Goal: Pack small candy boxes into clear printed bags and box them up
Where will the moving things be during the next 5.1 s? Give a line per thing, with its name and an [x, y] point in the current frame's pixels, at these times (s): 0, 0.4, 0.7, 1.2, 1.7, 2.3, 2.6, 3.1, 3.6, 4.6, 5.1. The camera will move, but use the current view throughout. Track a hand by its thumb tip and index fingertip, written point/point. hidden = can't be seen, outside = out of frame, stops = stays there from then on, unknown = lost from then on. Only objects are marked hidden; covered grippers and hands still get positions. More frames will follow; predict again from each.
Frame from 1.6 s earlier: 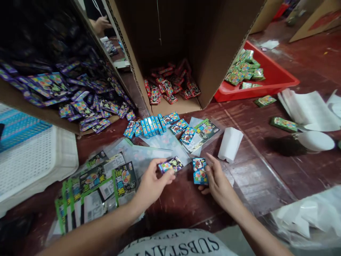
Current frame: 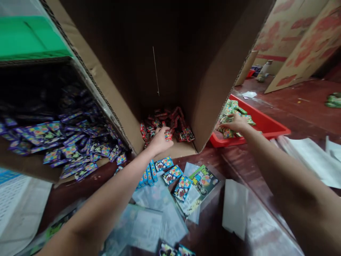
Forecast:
purple candy box: [167, 250] [167, 250] [167, 250] [167, 250] [167, 250] [167, 250] outside outside outside outside outside
blue candy box: [184, 251] [184, 251] [184, 251] [184, 251] [184, 251] [185, 246] outside outside outside outside outside
red candy box: hidden [188, 183] [227, 247] outside outside stops
handful of red candy boxes: [167, 134] [197, 178] [200, 193] stops
handful of green candy boxes: [228, 122] [256, 213] outside stops
left hand: [169, 142]/[169, 129] [190, 195]/[194, 172] outside/[234, 230] outside/[236, 251] outside outside outside outside outside outside outside
right hand: [221, 119]/[231, 115] [246, 212]/[254, 189] outside/[296, 238] outside outside outside outside outside outside outside outside

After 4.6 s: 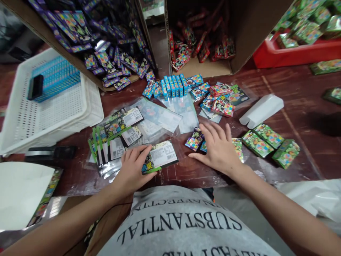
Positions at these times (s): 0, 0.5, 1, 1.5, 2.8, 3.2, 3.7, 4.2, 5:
purple candy box: [194, 139] [187, 163] [185, 159] hidden hidden hidden hidden hidden hidden
blue candy box: [204, 146] [197, 166] [196, 158] [196, 165] hidden hidden hidden hidden hidden
red candy box: [218, 144] [218, 144] [218, 144] [218, 144] [200, 153] [208, 155] hidden hidden hidden
green candy box: [238, 149] [238, 149] [238, 149] [238, 149] [238, 149] [219, 153] [207, 150] [188, 123] hidden
clear printed bag: [159, 157] [165, 161] [166, 160] [174, 164] [183, 155] [191, 157] [185, 153] [177, 152] [168, 151]
left hand: [153, 169]/[152, 146] [158, 172]/[160, 148] [161, 172]/[164, 147] [168, 175]/[171, 150] [175, 167]/[178, 143] [180, 169]/[185, 144] [177, 165]/[176, 140] [175, 138]/[172, 125] [167, 141]/[166, 128]
right hand: [190, 155]/[196, 128] [187, 175]/[182, 152] [202, 167]/[197, 147] [194, 178]/[190, 156] [209, 176]/[205, 140] [218, 169]/[213, 142] [205, 166]/[197, 136] [196, 122]/[194, 119] [185, 129]/[184, 122]

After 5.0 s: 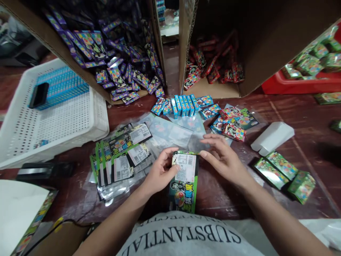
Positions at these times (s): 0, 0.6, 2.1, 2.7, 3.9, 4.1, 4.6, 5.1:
clear printed bag: [184, 181] [183, 181] [185, 174] [191, 195] [191, 195] [191, 195] [183, 176] [196, 188]
curled white sticker sheet: [273, 138] [273, 138] [317, 147] [227, 171] [224, 179] [226, 177] outside hidden
left hand: [181, 166]/[178, 151] [175, 154]/[175, 149] [181, 152]/[179, 149] [240, 150]/[234, 148] [225, 157]/[218, 161] [223, 157]/[219, 160] [187, 153]/[186, 146] [198, 163]/[198, 159]
right hand: [200, 156]/[198, 147] [198, 161]/[196, 154] outside [297, 157]/[289, 145] [237, 150]/[233, 136] [250, 147]/[259, 120] outside [326, 173]/outside

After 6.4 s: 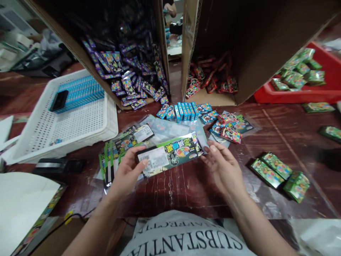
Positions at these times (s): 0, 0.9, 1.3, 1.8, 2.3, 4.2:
clear printed bag: [170, 154] [170, 186] [168, 189] [168, 193] [168, 196] [81, 188]
left hand: [146, 160]/[143, 149] [165, 164]/[164, 165] [164, 165]/[165, 166] [166, 172]/[167, 169] [168, 173]/[169, 169] [186, 66]/[178, 66]
right hand: [212, 148]/[211, 143] [178, 169]/[180, 144] [175, 166]/[186, 140] [182, 166]/[184, 145] [175, 171]/[174, 167] outside

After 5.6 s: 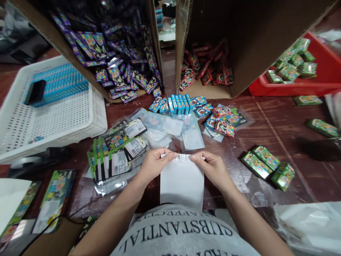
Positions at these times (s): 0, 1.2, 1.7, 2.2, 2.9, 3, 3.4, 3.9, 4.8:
white sticker sheet: [182, 181] [208, 179] [210, 181] [225, 186] [220, 186] stops
clear printed bag: hidden hidden hidden hidden [160, 126] [155, 124] [154, 161] [153, 164] [144, 153]
left hand: [178, 155]/[175, 157] [197, 151]/[194, 152] [207, 172]/[210, 162] [216, 176]/[222, 169] [151, 133]/[152, 135] [143, 133]/[146, 139] [152, 149]/[153, 144] [155, 151]/[156, 152] [132, 141]/[130, 138]
right hand: [191, 156]/[192, 162] [223, 156]/[218, 159] [220, 163]/[216, 156] [240, 162]/[242, 156] [169, 131]/[169, 131] [169, 131]/[168, 133] [159, 146]/[154, 134] [153, 147]/[147, 135] [146, 152]/[150, 149]

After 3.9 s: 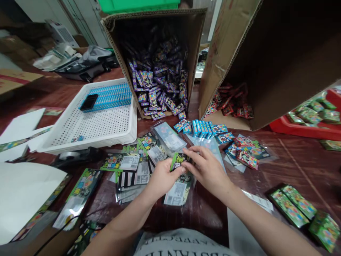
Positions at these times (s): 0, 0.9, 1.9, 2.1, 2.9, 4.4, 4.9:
clear printed bag: [179, 179] [169, 167] [165, 188] [166, 185] [166, 185] [177, 179] [185, 177]
purple candy box: hidden hidden hidden hidden [190, 165] [194, 173] [199, 178]
blue candy box: hidden [179, 125] [179, 125] [178, 126] [213, 164] [201, 184] [207, 179]
left hand: [186, 167]/[186, 168] [166, 154]/[162, 150] [161, 171]/[150, 154] [159, 142]/[152, 129] [187, 160]/[199, 167] [175, 193]/[178, 166] [184, 193]/[184, 167]
right hand: [186, 163]/[181, 151] [175, 166]/[177, 164] [173, 155]/[174, 141] [175, 129]/[183, 116] [214, 176]/[212, 151] [202, 196]/[193, 172] [207, 193]/[202, 165]

